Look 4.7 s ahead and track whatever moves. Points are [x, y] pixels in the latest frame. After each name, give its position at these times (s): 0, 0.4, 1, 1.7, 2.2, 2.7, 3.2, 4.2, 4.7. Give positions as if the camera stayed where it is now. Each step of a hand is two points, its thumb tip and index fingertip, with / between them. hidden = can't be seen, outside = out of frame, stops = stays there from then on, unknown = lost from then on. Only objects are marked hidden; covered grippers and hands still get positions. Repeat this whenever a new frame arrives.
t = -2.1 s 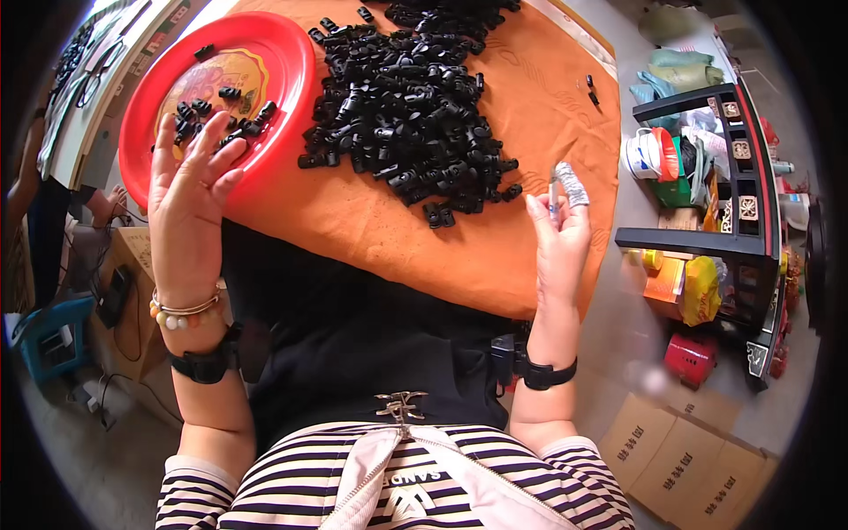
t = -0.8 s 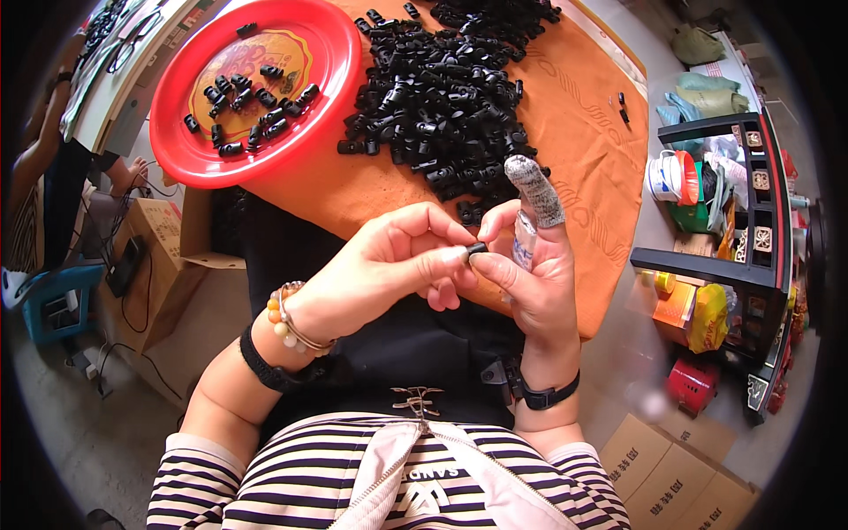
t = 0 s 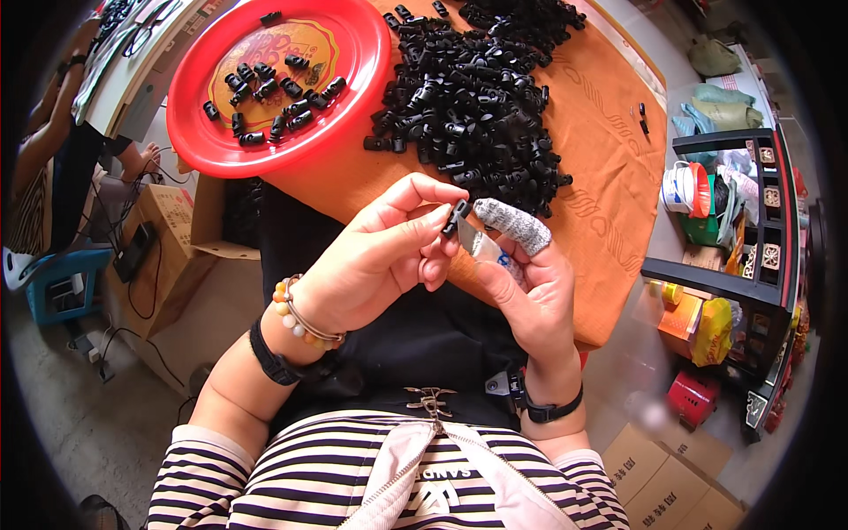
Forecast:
small knife with taped handle: [488, 249] [480, 253] [483, 255] [479, 257] [502, 232] [512, 201] [469, 243] stops
right hand: [479, 268]/[487, 209] [473, 270]/[484, 211] [475, 271]/[484, 216] [470, 276]/[478, 218] [500, 254]/[506, 194] [499, 212]/[505, 169] [461, 255]/[470, 203] [460, 267]/[475, 209] [462, 264]/[471, 211]

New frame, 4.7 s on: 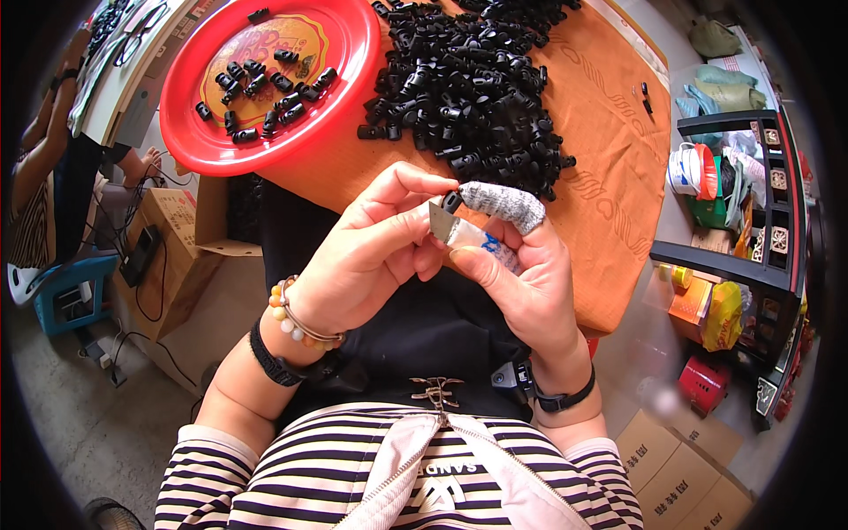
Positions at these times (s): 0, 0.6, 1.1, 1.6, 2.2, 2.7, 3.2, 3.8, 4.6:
small knife with taped handle: [468, 236] [500, 189] [477, 169] [589, 192] [566, 202] [489, 238] [484, 230] [473, 230] [453, 238]
small black plastic part: [449, 204] [444, 208] [441, 221] [273, 82] hidden hidden hidden hidden hidden
small black plastic part: hidden hidden hidden hidden [541, 204] [461, 242] [451, 229] [439, 226] [430, 204]
left hand: [423, 210]/[445, 184] [423, 206]/[447, 180] [425, 210]/[448, 191] [237, 109]/[259, 79] [414, 192]/[429, 176] [430, 194]/[456, 215] [434, 206]/[457, 212] [429, 208]/[447, 198] [412, 190]/[425, 187]
right hand: [463, 252]/[470, 196] [503, 209]/[506, 159] [455, 186]/[474, 131] [567, 193]/[611, 163] [540, 213]/[587, 164] [477, 253]/[483, 208] [473, 245]/[500, 155] [447, 245]/[473, 165] [446, 256]/[452, 198]

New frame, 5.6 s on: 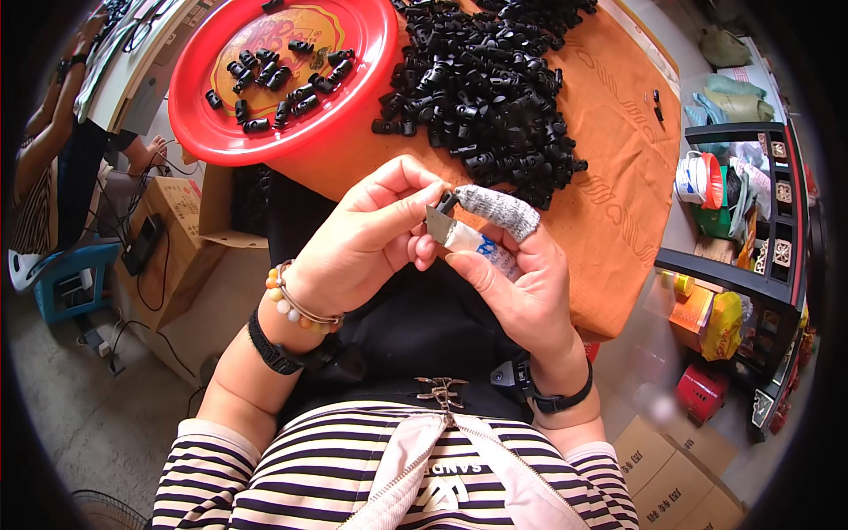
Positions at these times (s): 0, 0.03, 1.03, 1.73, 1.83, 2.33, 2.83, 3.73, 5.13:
small knife with taped handle: [465, 238] [465, 239] [475, 191] [578, 206] [570, 207] [564, 202] [522, 233] [479, 236] [478, 240]
small black plastic part: [445, 204] [445, 204] [443, 229] [257, 72] hidden hidden hidden hidden hidden
small black plastic part: hidden hidden hidden hidden hidden hidden [484, 226] [458, 200] [462, 204]
left hand: [425, 191]/[436, 190] [425, 192]/[436, 190] [439, 199]/[446, 206] [234, 91]/[262, 64] [232, 92]/[258, 61] [410, 171]/[430, 160] [466, 210]/[484, 205] [437, 191]/[463, 181] [436, 201]/[462, 185]
right hand: [461, 255]/[468, 200] [461, 255]/[468, 200] [460, 211]/[470, 155] [559, 208]/[587, 176] [553, 211]/[583, 175] [549, 208]/[579, 172] [503, 239]/[531, 174] [474, 241]/[484, 191] [472, 255]/[481, 201]

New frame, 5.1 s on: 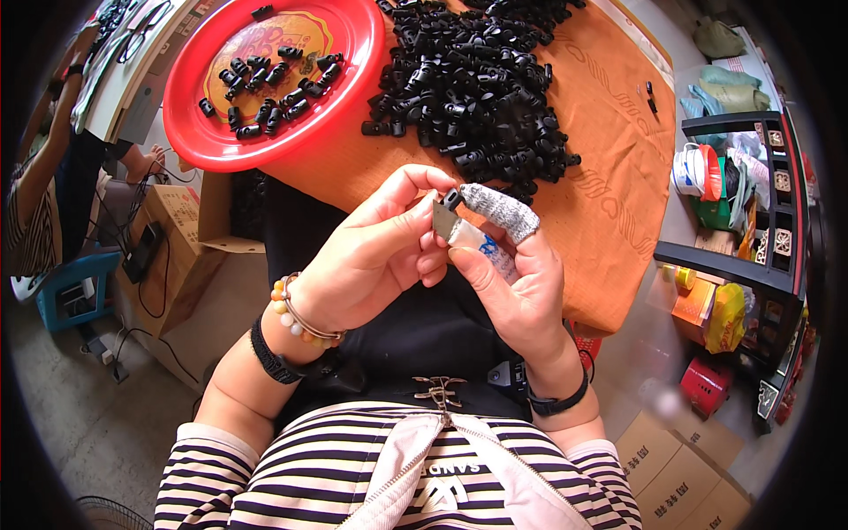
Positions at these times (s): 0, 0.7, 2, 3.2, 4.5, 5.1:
small knife with taped handle: [469, 237] [477, 231] [495, 205] [556, 206] [508, 222] [475, 234]
left hand: [424, 199]/[451, 183] [428, 210]/[450, 184] [430, 204]/[455, 190] [233, 104]/[266, 66] [463, 214]/[476, 204] [429, 193]/[451, 196]
right hand: [463, 252]/[471, 198] [467, 248]/[473, 196] [498, 226]/[507, 173] [533, 211]/[561, 173] [493, 229]/[518, 168] [469, 248]/[479, 188]

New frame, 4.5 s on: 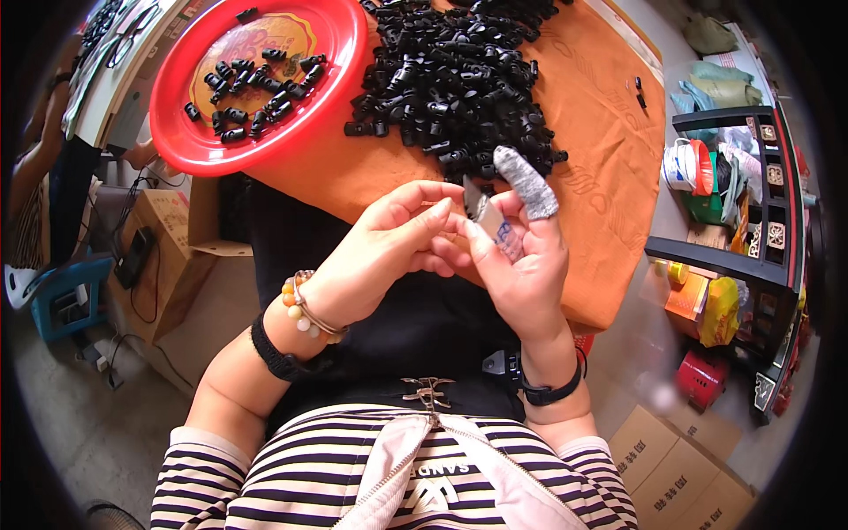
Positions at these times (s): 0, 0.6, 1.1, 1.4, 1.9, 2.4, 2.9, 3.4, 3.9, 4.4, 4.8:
small knife with taped handle: [492, 220] [457, 234] [450, 243] [448, 245] [445, 244] [444, 246] [458, 239] [461, 204] [448, 217] [442, 239] [440, 239]
small black plastic part: hidden [426, 209] [432, 212] [430, 213] [429, 215] [427, 218] [418, 232] [429, 226] [414, 220] [424, 208] [423, 210]
left hand: [444, 214]/[458, 203] [408, 193]/[431, 195] [407, 203]/[424, 200] [406, 203]/[420, 202] [404, 204]/[415, 202] [404, 208]/[415, 205] [405, 209]/[417, 206] [414, 207]/[427, 214] [403, 203]/[418, 206] [398, 202]/[413, 194] [398, 202]/[410, 196]
right hand: [477, 228]/[501, 165] [451, 247]/[461, 187] [448, 261]/[453, 198] [444, 262]/[454, 202] [442, 262]/[448, 205] [443, 261]/[449, 208] [451, 260]/[455, 211] [447, 225]/[463, 160] [453, 228]/[458, 174] [440, 251]/[447, 195] [437, 252]/[442, 198]

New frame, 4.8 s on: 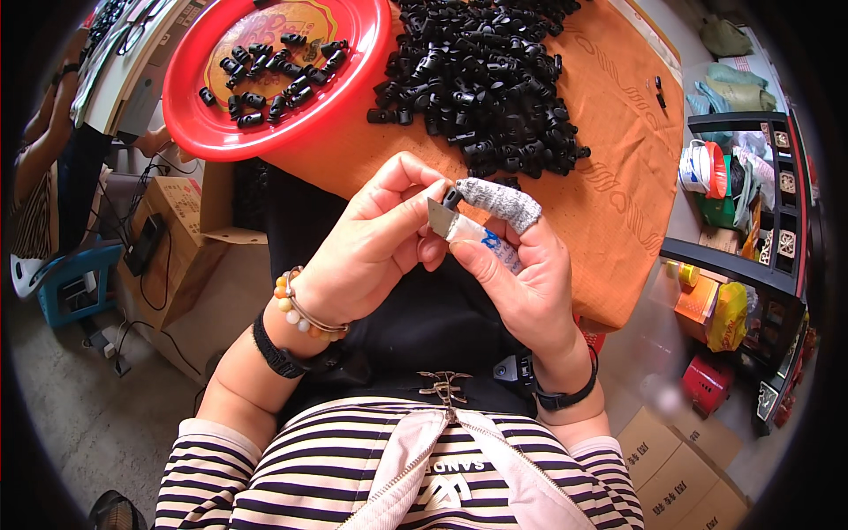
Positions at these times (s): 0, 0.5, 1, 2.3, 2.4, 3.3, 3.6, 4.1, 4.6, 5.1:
small knife with taped handle: [466, 231] [480, 219] [478, 183] [530, 195] [528, 194] [503, 219] [489, 221] [468, 236] [463, 234] [459, 231]
small black plastic part: [450, 200] [443, 216] [449, 226] hidden hidden hidden hidden hidden hidden hidden
left hand: [425, 191]/[437, 185] [433, 192]/[441, 184] [441, 197]/[455, 201] [349, 136]/[375, 109] [390, 160]/[411, 138] [435, 176]/[475, 175] [427, 178]/[453, 187] [436, 184]/[443, 191] [432, 181]/[440, 184] [429, 190]/[435, 180]
right hand: [463, 244]/[470, 189] [478, 236]/[477, 195] [467, 200]/[474, 142] [523, 195]/[550, 157] [522, 197]/[548, 156] [483, 244]/[508, 168] [485, 247]/[484, 184] [469, 255]/[469, 209] [463, 253]/[466, 207] [462, 248]/[462, 203]

